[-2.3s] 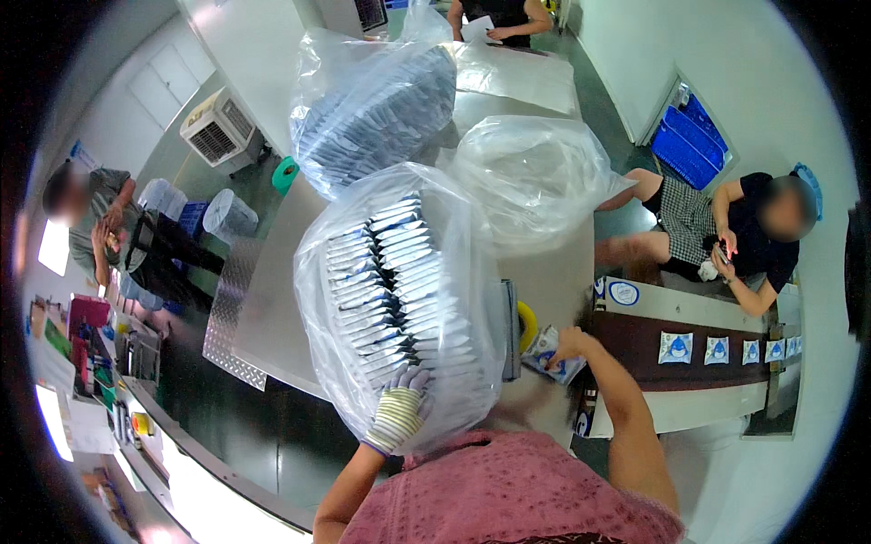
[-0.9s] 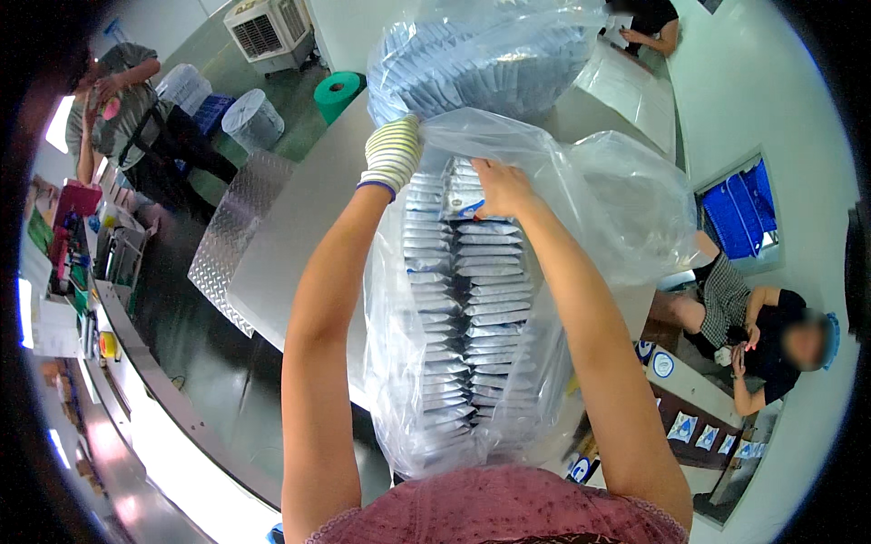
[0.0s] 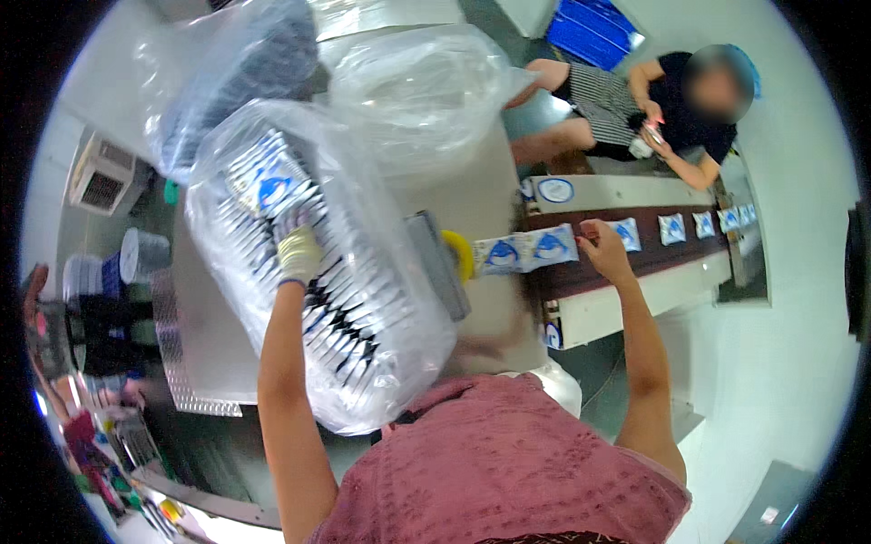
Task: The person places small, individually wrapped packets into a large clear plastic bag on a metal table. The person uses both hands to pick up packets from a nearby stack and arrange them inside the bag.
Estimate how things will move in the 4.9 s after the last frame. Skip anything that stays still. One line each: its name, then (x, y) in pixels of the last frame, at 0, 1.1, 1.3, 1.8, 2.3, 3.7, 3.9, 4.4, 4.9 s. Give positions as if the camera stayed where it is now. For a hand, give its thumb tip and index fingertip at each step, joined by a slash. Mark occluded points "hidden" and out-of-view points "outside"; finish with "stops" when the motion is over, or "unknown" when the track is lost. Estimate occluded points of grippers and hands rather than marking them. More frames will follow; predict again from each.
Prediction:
bunch of blue and white packets: (528, 250) (506, 254) (503, 264) (507, 322) (257, 248) (288, 208) stops
left hand: (313, 233)/(303, 209) (313, 241)/(298, 219) (325, 234)/(309, 212) (333, 238)/(315, 215) (339, 271)/(329, 250) (326, 248)/(316, 223) stops
right hand: (579, 240)/(584, 226) (525, 261)/(515, 238) (503, 282)/(493, 251) (507, 331)/(526, 293) (284, 282)/(244, 213) (598, 265)/(600, 256) (622, 253)/(623, 247) (627, 228)/(628, 217) (542, 262)/(527, 239)

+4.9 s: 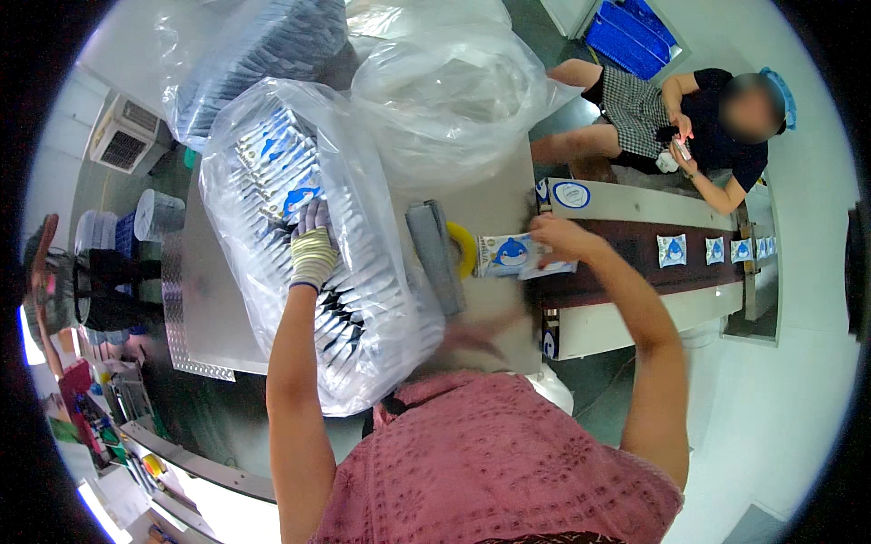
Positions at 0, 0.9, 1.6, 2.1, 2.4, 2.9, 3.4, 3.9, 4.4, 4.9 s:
bunch of blue and white packets: (524, 254) (484, 274) (298, 221) (316, 218) (322, 224) stops
bunch of blue and white packets: hidden hidden hidden hidden hidden (521, 263) (521, 263) (521, 263) (502, 272) (492, 331)
left hand: (327, 232)/(320, 205) (345, 239)/(332, 211) (320, 249)/(282, 216) (323, 242)/(293, 204) (380, 300)/(382, 269) (365, 330)/(373, 301) (362, 332)/(373, 300) (368, 335)/(371, 304) (372, 326)/(377, 297) (377, 335)/(383, 302)
right hand: (547, 268)/(535, 242) (494, 287)/(497, 241) (335, 236)/(297, 189) (341, 207)/(364, 183) (421, 286)/(434, 252) (469, 342)/(471, 323) (641, 256)/(641, 251) (603, 264)/(602, 236) (512, 282)/(509, 246) (510, 327)/(525, 293)

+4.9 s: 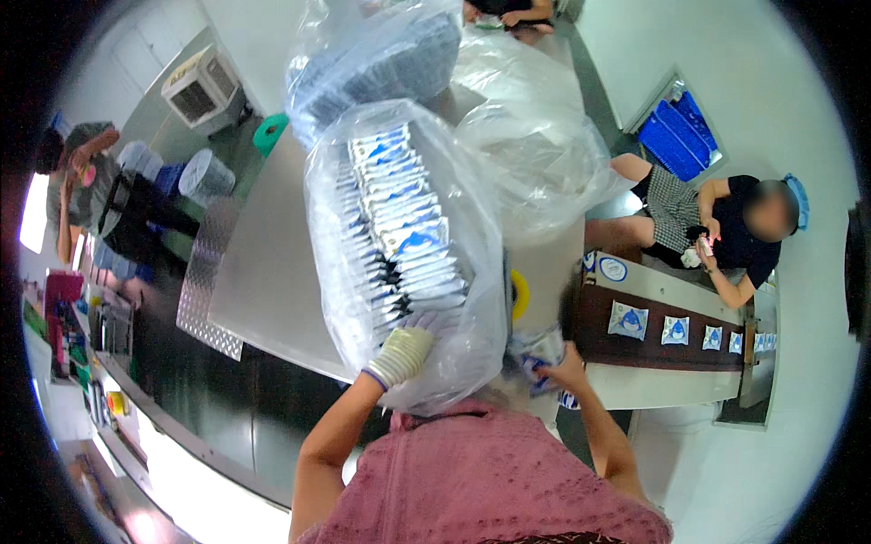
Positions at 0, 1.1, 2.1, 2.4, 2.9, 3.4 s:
bunch of blue and white packets: (542, 360) (435, 266) (431, 276) stops
bunch of blue and white packets: hidden hidden (569, 306) (569, 306) (567, 306) (522, 352)
left hand: (430, 347)/(444, 320) (427, 287)/(416, 238) (414, 291)/(404, 239) (417, 289)/(407, 239) stops
right hand: (542, 371)/(559, 344) (527, 290)/(543, 263) (677, 337)/(678, 335) (668, 332)/(670, 319) (569, 321)/(561, 298) (526, 369)/(537, 340)

